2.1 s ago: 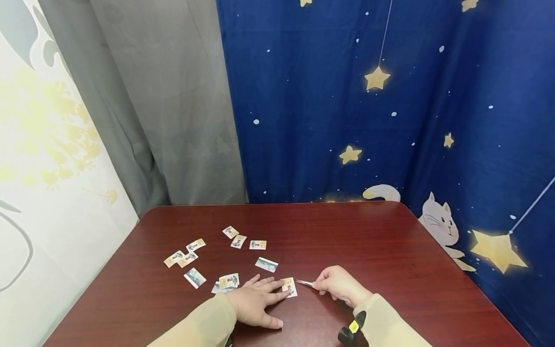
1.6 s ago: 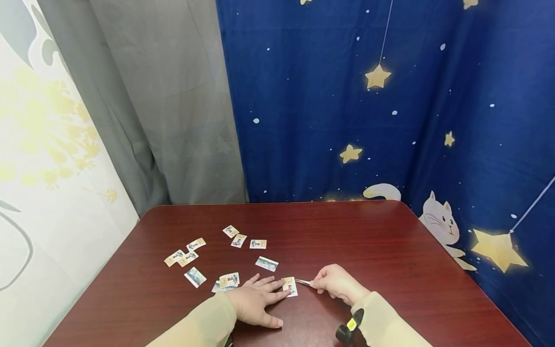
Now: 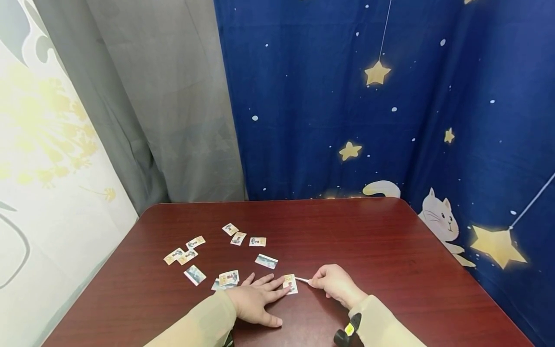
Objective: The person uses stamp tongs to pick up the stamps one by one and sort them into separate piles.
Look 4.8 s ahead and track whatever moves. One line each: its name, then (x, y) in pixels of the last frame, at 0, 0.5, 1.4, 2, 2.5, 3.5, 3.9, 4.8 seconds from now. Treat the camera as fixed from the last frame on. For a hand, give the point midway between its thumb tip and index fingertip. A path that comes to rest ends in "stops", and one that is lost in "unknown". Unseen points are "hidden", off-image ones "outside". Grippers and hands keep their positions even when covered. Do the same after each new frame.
metal stamp tongs: (307, 281) (307, 283) (307, 282) (309, 281) (313, 280) (337, 267) (344, 262) (351, 246)
orange and white figure stamp: hidden hidden (290, 283) (292, 282) (296, 282) (321, 269) (327, 263) (336, 247)
right hand: (306, 287) (306, 287) (305, 287) (306, 285) (312, 284) (337, 272) (343, 267) (351, 251)

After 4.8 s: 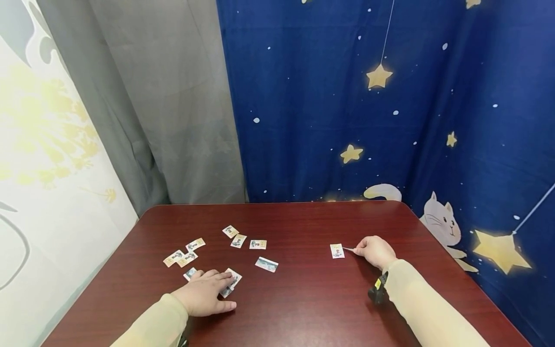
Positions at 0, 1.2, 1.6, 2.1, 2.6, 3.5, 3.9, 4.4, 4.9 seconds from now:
metal stamp tongs: (352, 250) (349, 244) (345, 246) (317, 254) (295, 276) (296, 282) stops
orange and white figure stamp: (232, 278) (241, 276) (245, 278) (251, 281) (258, 284) (275, 288) stops
blue landscape stamp: (225, 291) hidden hidden hidden (247, 280) (264, 283) (267, 283) (262, 283) (262, 285)
left hand: (230, 294) (236, 299) (239, 302) unknown
right hand: (352, 255) (349, 250) (340, 250) (318, 259) (296, 280) (297, 287) stops

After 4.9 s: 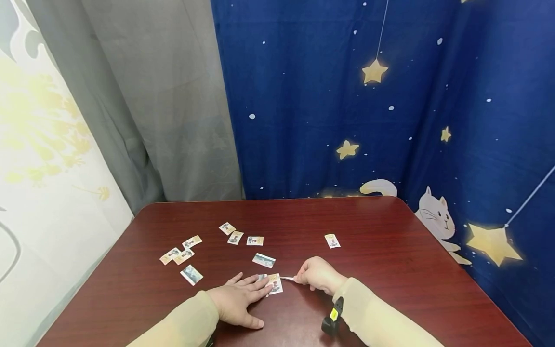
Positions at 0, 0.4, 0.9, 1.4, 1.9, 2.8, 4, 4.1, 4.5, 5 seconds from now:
metal stamp tongs: (291, 279) (292, 280) (295, 281) (297, 281) (298, 281) (298, 280) (299, 280) (300, 280) (305, 277) (317, 274)
orange and white figure stamp: (274, 284) (275, 284) (278, 285) (281, 284) (281, 284) (281, 283) (281, 283) (283, 283) (288, 281) (300, 278)
blue landscape stamp: (260, 281) (260, 283) (261, 286) (247, 284) (243, 280) stops
right hand: (292, 284) (291, 285) (294, 286) (296, 286) (296, 286) (297, 286) (298, 286) (298, 285) (304, 283) (317, 279)

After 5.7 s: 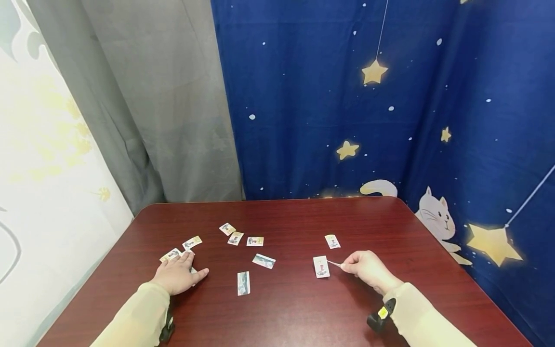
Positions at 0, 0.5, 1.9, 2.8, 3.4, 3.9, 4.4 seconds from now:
metal stamp tongs: (338, 265) (356, 252) (360, 241) (357, 238) (350, 233) (310, 265) (287, 286)
orange and white figure stamp: (322, 267) (339, 252) (345, 240) stops
orange and white figure stamp: (186, 254) (192, 256) (213, 273) (223, 302) (246, 307) (259, 299) (265, 295)
left hand: (194, 263) (199, 264) (212, 289) (217, 324) (240, 330) (253, 321) (258, 314)
right hand: (339, 270) (355, 258) (360, 245) (358, 242) (350, 238) (311, 270) (289, 291)

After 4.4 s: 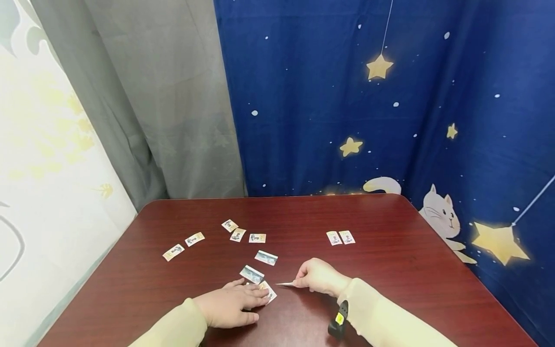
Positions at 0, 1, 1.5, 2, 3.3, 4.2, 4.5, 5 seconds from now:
orange and white figure stamp: (267, 292) (270, 291) (273, 289) (278, 287) stops
blue landscape stamp: (252, 275) (254, 271) (253, 268) (243, 256) stops
blue landscape stamp: hidden (257, 281) (255, 287) (246, 273) stops
left hand: (260, 311) (259, 315) (251, 301) (244, 284) (270, 310) unknown

